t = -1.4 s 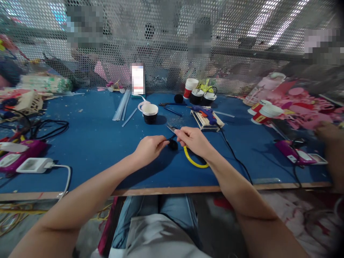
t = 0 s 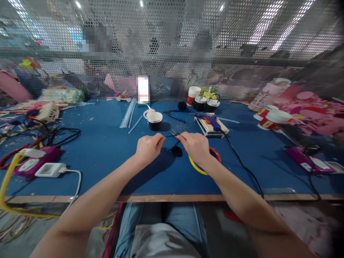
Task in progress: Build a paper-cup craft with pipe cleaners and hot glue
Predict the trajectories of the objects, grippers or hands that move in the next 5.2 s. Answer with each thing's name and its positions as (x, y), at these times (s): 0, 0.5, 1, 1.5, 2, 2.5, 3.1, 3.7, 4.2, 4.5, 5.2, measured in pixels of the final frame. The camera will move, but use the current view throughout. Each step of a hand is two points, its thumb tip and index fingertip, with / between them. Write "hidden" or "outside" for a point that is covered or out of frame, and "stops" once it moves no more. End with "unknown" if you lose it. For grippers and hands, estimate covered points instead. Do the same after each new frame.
black pipe cleaner: (170, 136) (171, 142) (173, 139) (174, 139) (173, 138) (171, 136) (167, 141) (172, 143) (174, 144) (171, 143) (174, 148)
left hand: (164, 140)/(164, 142) (167, 141)/(170, 149) (168, 144)/(169, 147) (173, 150)/(172, 148) (173, 153)/(172, 152) (171, 149)/(169, 148) (168, 141)/(167, 141) (161, 132)/(163, 134) (164, 139)/(164, 137) (161, 133)/(161, 135) (164, 139)/(164, 142)
right hand: (177, 137)/(182, 140) (176, 140)/(178, 141) (178, 138)/(176, 137) (179, 137)/(177, 137) (180, 137)/(177, 138) (182, 136)/(176, 134) (184, 132)/(182, 124) (182, 133)/(179, 138) (183, 132)/(180, 136) (184, 134)/(178, 134) (187, 137)/(183, 139)

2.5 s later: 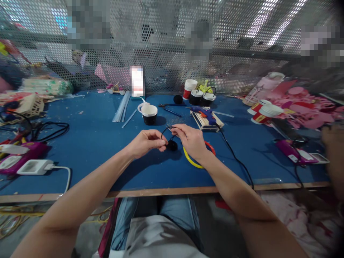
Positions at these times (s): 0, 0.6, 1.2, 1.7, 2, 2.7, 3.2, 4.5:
black pipe cleaner: (166, 129) (162, 135) (166, 136) (168, 137) (166, 137) (169, 142) (169, 137) (166, 141)
left hand: (166, 143)/(164, 142) (163, 135)/(162, 134) (155, 125)/(158, 127) (158, 133)/(158, 130) (154, 126)/(155, 128) (158, 132)/(158, 136) (154, 125)/(156, 129) (158, 128)/(159, 133)
right hand: (177, 129)/(171, 127) (179, 125)/(177, 117) (178, 126)/(174, 131) (178, 125)/(175, 129) (179, 127)/(173, 127) (182, 129)/(178, 132) (188, 119)/(184, 128) (178, 129)/(175, 137)

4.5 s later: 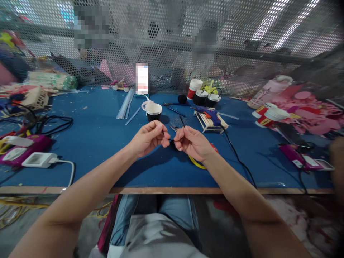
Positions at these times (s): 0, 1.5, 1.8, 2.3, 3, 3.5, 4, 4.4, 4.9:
black pipe cleaner: (172, 140) (174, 148) (172, 144) (174, 139) (171, 136) (175, 136) (175, 136) (176, 138) (181, 139)
left hand: (164, 126)/(165, 131) (166, 131)/(166, 131) (162, 125)/(162, 131) (165, 129)/(170, 130) (163, 125)/(168, 126) (172, 134)/(171, 135) (171, 134)/(172, 135) (170, 133)/(172, 136) (168, 128)/(170, 136)

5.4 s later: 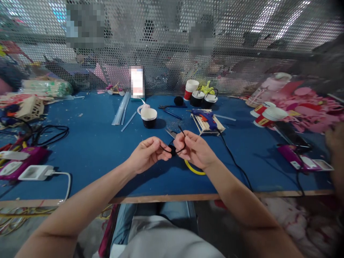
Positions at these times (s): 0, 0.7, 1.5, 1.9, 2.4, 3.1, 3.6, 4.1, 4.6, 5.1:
black pipe cleaner: (176, 152) (175, 155) (167, 146) (159, 138) (162, 136) (155, 135) stops
blue hot glue gun: (206, 115) (206, 115) (206, 115) (206, 115) (205, 115) (212, 108) (193, 137) stops
left hand: (161, 141)/(163, 147) (162, 143)/(164, 149) (162, 143)/(162, 141) (159, 134)/(163, 135) (163, 141)/(167, 137) (154, 138)/(160, 135) (153, 137)/(157, 134) stops
right hand: (184, 138)/(180, 140) (184, 134)/(183, 140) (175, 137)/(172, 140) (196, 116)/(195, 120) (206, 121)/(208, 120) (203, 118)/(205, 123) (184, 142)/(184, 142) stops

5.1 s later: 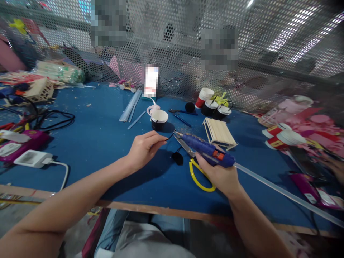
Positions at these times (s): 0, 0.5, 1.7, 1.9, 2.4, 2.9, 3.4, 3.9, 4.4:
blue hot glue gun: (207, 150) (208, 150) (214, 147) (213, 151) (217, 150) (213, 150) (212, 151) (209, 152) (209, 153)
left hand: (165, 142)/(168, 140) (165, 143)/(169, 141) (165, 138)/(167, 140) (166, 138)/(167, 141) (156, 129)/(157, 130) (158, 132)/(159, 132) stops
right hand: (199, 154)/(197, 155) (199, 153)/(197, 157) (201, 154)/(200, 160) (200, 157)/(202, 166) (202, 155)/(201, 158) (200, 155)/(203, 157) (200, 156)/(205, 160) stops

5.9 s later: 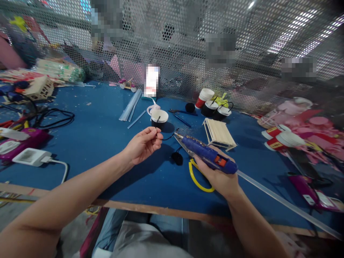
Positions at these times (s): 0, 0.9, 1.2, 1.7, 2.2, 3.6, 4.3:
black pipe cleaner: (163, 139) (162, 140) (164, 144) (164, 100) (171, 91) (165, 100) (163, 102)
blue hot glue gun: (207, 155) (212, 149) (215, 147) (220, 125) stops
left hand: (158, 132)/(158, 132) (157, 131)/(158, 131) (161, 132)/(162, 134) (166, 108)/(166, 109) (173, 97)/(173, 99) (159, 104)/(160, 106) (158, 106)/(159, 107)
right hand: (194, 159)/(200, 159) (198, 157)/(202, 168) (200, 154)/(203, 164) (212, 130)/(212, 136) (218, 126)/(223, 136) (172, 105)/(171, 107) (168, 107)/(167, 109)

